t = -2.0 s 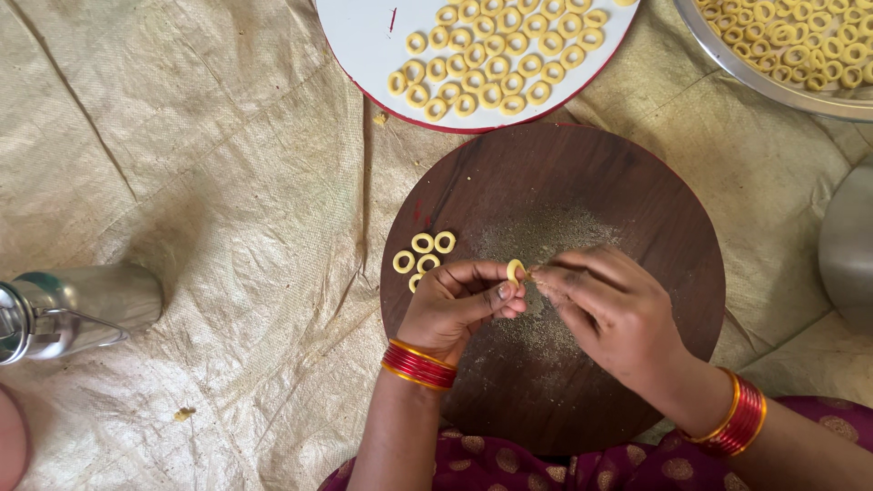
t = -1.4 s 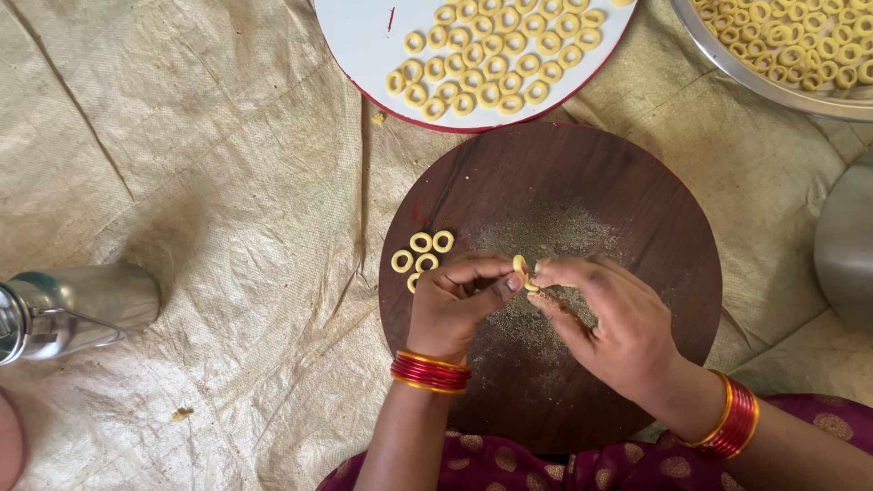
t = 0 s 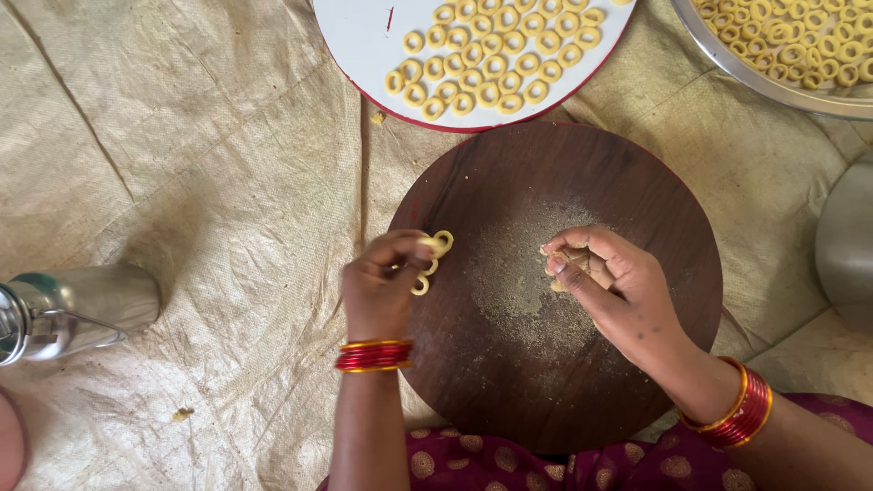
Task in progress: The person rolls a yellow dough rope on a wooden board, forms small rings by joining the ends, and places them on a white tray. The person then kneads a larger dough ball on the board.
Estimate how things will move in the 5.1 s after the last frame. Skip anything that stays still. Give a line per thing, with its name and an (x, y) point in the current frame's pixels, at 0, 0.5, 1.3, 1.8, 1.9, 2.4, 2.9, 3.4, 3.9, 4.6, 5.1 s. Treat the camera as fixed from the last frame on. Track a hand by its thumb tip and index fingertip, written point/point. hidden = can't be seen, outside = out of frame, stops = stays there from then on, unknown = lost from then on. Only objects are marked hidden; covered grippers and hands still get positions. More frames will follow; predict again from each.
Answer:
small yellow dough ring: (430, 247) (453, 251) (527, 283) (583, 192) (606, 129) (635, 27) (636, 33) hidden hidden hidden hidden
small yellow dough ring: (443, 240) (443, 240) (443, 240) (443, 240) (443, 240) (443, 240) (443, 240) (443, 240) (438, 263) (456, 123) (458, 26)
left hand: (429, 250)/(427, 243) (444, 254)/(447, 246) (505, 272)/(507, 271) (536, 292)/(532, 271) (537, 294)/(535, 273) (541, 301)/(540, 277) (537, 293)/(537, 269) (398, 257)/(396, 249) (433, 265)/(424, 259) (428, 251)/(425, 244) (435, 248)/(434, 239)
right hand: (558, 270)/(551, 252) (546, 275)/(535, 254) (534, 289)/(526, 271) (592, 199)/(591, 180) (618, 131)/(620, 116) (641, 26)/(658, 18) (641, 32)/(652, 25) (565, 116)/(563, 99) (462, 268)/(453, 246) (473, 121)/(466, 118) (467, 6)/(489, 10)

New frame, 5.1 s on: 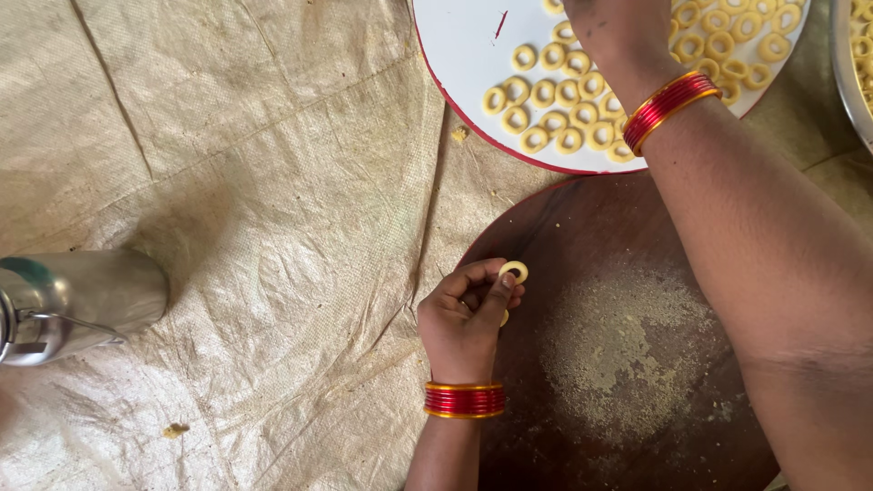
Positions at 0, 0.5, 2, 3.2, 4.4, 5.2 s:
small yellow dough ring: (474, 306) (474, 306) (474, 306) (496, 299) (496, 273) (549, 30)
small yellow dough ring: (513, 273) (514, 266) hidden outside stops
small yellow dough ring: (503, 318) (503, 318) (503, 318) (523, 285) (539, 4) (539, 4)
small yellow dough ring: (488, 336) (488, 336) (488, 336) (488, 336) (488, 336) (495, 319)
left hand: (506, 277)/(504, 264) (504, 271)/(502, 257) (469, 260)/(466, 248) (491, 296)/(482, 287) (490, 282)/(486, 266) (492, 309)/(490, 305)
right hand: outside (521, 184)/(523, 179) outside (539, 282)/(533, 262) (506, 277)/(501, 257) (557, 23)/(557, 14)

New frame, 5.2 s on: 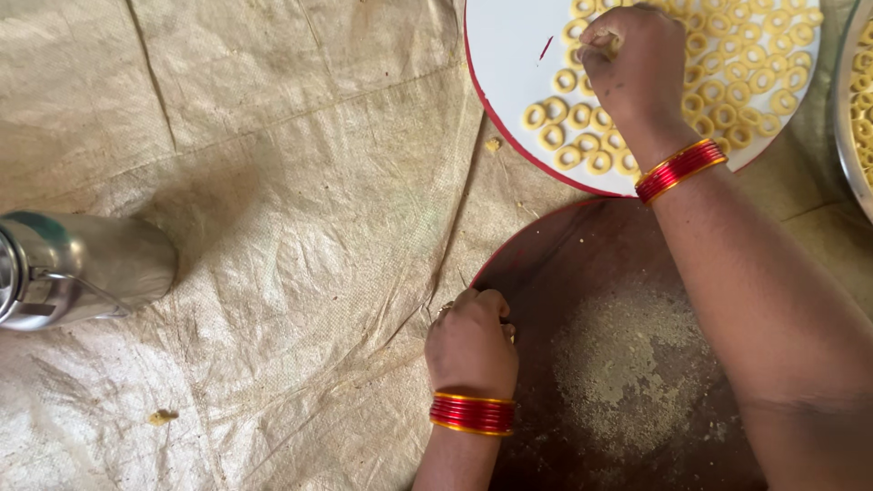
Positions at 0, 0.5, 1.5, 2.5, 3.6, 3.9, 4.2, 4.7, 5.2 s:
small yellow dough ring: (509, 331) (514, 340) (541, 84) (567, 86) stops
left hand: (502, 321)/(500, 317) (498, 332)/(507, 329) (512, 283)/(503, 274) (515, 283)/(505, 276) (507, 283)/(504, 289) (504, 281)/(509, 303) (562, 311)/(546, 311) outside/(694, 432) (529, 395)/(514, 365)
right hand: (587, 51)/(589, 43) (541, 272)/(537, 259) (556, 71)/(549, 63) (575, 127)/(550, 112) (605, 180)/(614, 176) (747, 439)/(731, 422) outside outside/(860, 430) outside/(872, 367)

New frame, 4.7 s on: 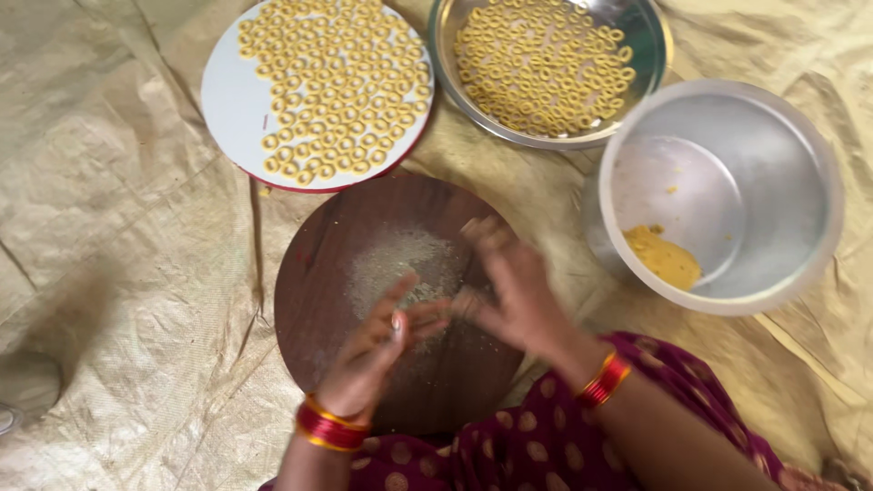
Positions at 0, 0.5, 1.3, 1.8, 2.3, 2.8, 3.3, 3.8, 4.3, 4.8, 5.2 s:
large yellow dough ball: (662, 258) (653, 260) (656, 234) (725, 206) (460, 263) (444, 272) (407, 270) (428, 218) (445, 277) (458, 291) (452, 283)
left hand: (398, 322)/(413, 280) (352, 331)/(344, 321) (357, 322)/(355, 315) (357, 320)/(355, 314) (376, 320)/(358, 307) (392, 346)/(291, 291) (392, 347)/(287, 296) (392, 347)/(285, 293) (400, 347)/(294, 294) (403, 345)/(321, 272) (409, 350)/(345, 265)
right hand: (461, 298)/(477, 229) (635, 262)/(610, 227) (652, 261)/(654, 213) (741, 206)/(755, 177) (474, 291)/(484, 230) (437, 298)/(443, 237) (381, 259)/(401, 240) (440, 195)/(437, 180) (502, 287)/(495, 278) (503, 303)/(501, 287) (446, 322)/(472, 262)

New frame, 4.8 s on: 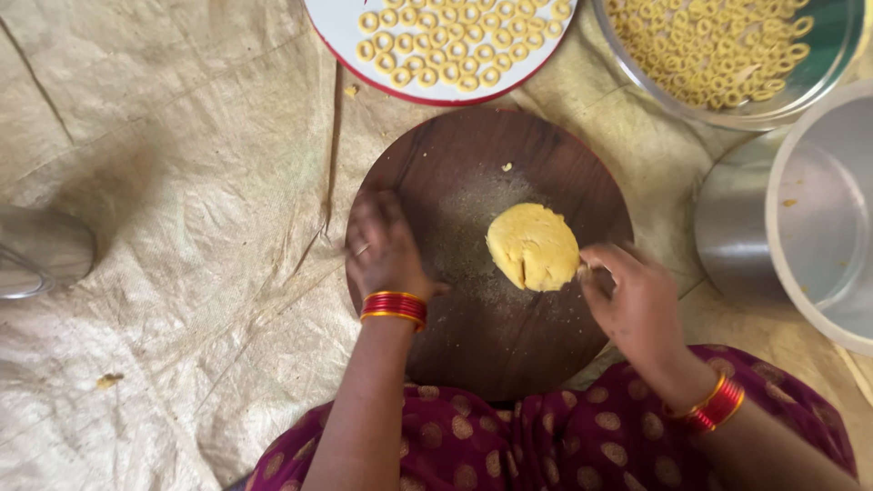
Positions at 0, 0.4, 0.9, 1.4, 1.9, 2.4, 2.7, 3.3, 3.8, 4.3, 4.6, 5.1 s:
large yellow dough ball: (532, 247) (528, 237) (534, 148) (500, 217) (458, 178) (525, 256) (532, 260) (533, 188) (533, 241) (510, 224) (504, 208) (538, 247)
left hand: (453, 291)/(378, 191) (458, 297)/(406, 188) (455, 296)/(408, 188) (447, 291)/(404, 188) (445, 284)/(399, 186) (446, 284)/(402, 189) (452, 284)/(383, 183) (458, 289)/(377, 197) (457, 290)/(377, 196) (456, 295)/(386, 201) (454, 293)/(382, 197) (461, 294)/(391, 198)
right hand: (583, 272)/(584, 254) (516, 279)/(569, 220) (512, 152)/(550, 117) (488, 271)/(490, 190) (420, 152)/(451, 136) (564, 342)/(547, 286) (527, 328)/(542, 246) (499, 173)/(516, 155) (538, 274)/(534, 241) (465, 203)/(494, 186) (503, 231)/(509, 170) (476, 288)/(490, 237)

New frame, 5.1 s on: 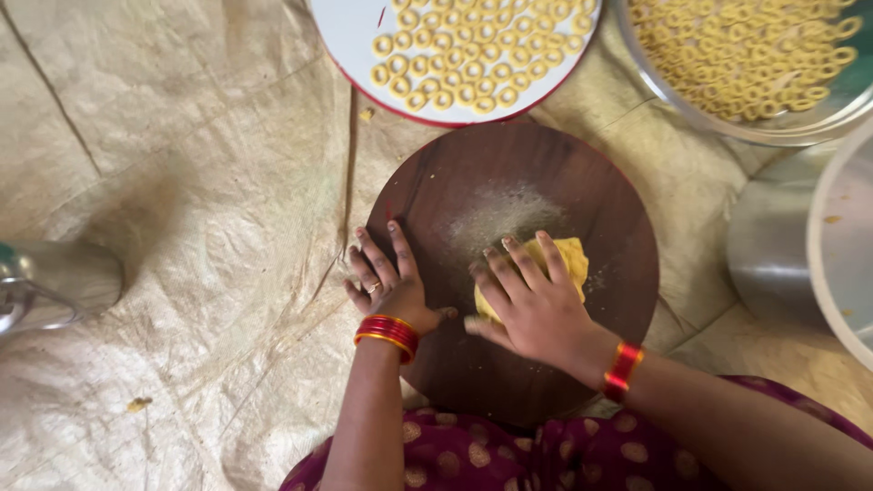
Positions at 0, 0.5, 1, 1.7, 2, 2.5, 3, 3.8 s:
large yellow dough ball: (535, 276) (512, 248) (509, 242) (524, 266) (518, 277) (527, 280) (529, 271) (533, 268)
left hand: (459, 318)/(387, 222) (455, 320)/(385, 223) (460, 316)/(387, 218) (534, 328)/(486, 213) (529, 322)/(529, 233) (522, 320)/(530, 240) (521, 315)/(516, 234) (537, 335)/(503, 221)
right hand: (467, 322)/(483, 269) (494, 188)/(510, 219) (558, 231)/(565, 205) (543, 290)/(551, 241) (551, 282)/(549, 253) (550, 314)/(536, 260) (574, 308)/(566, 232) (564, 286)/(570, 219)

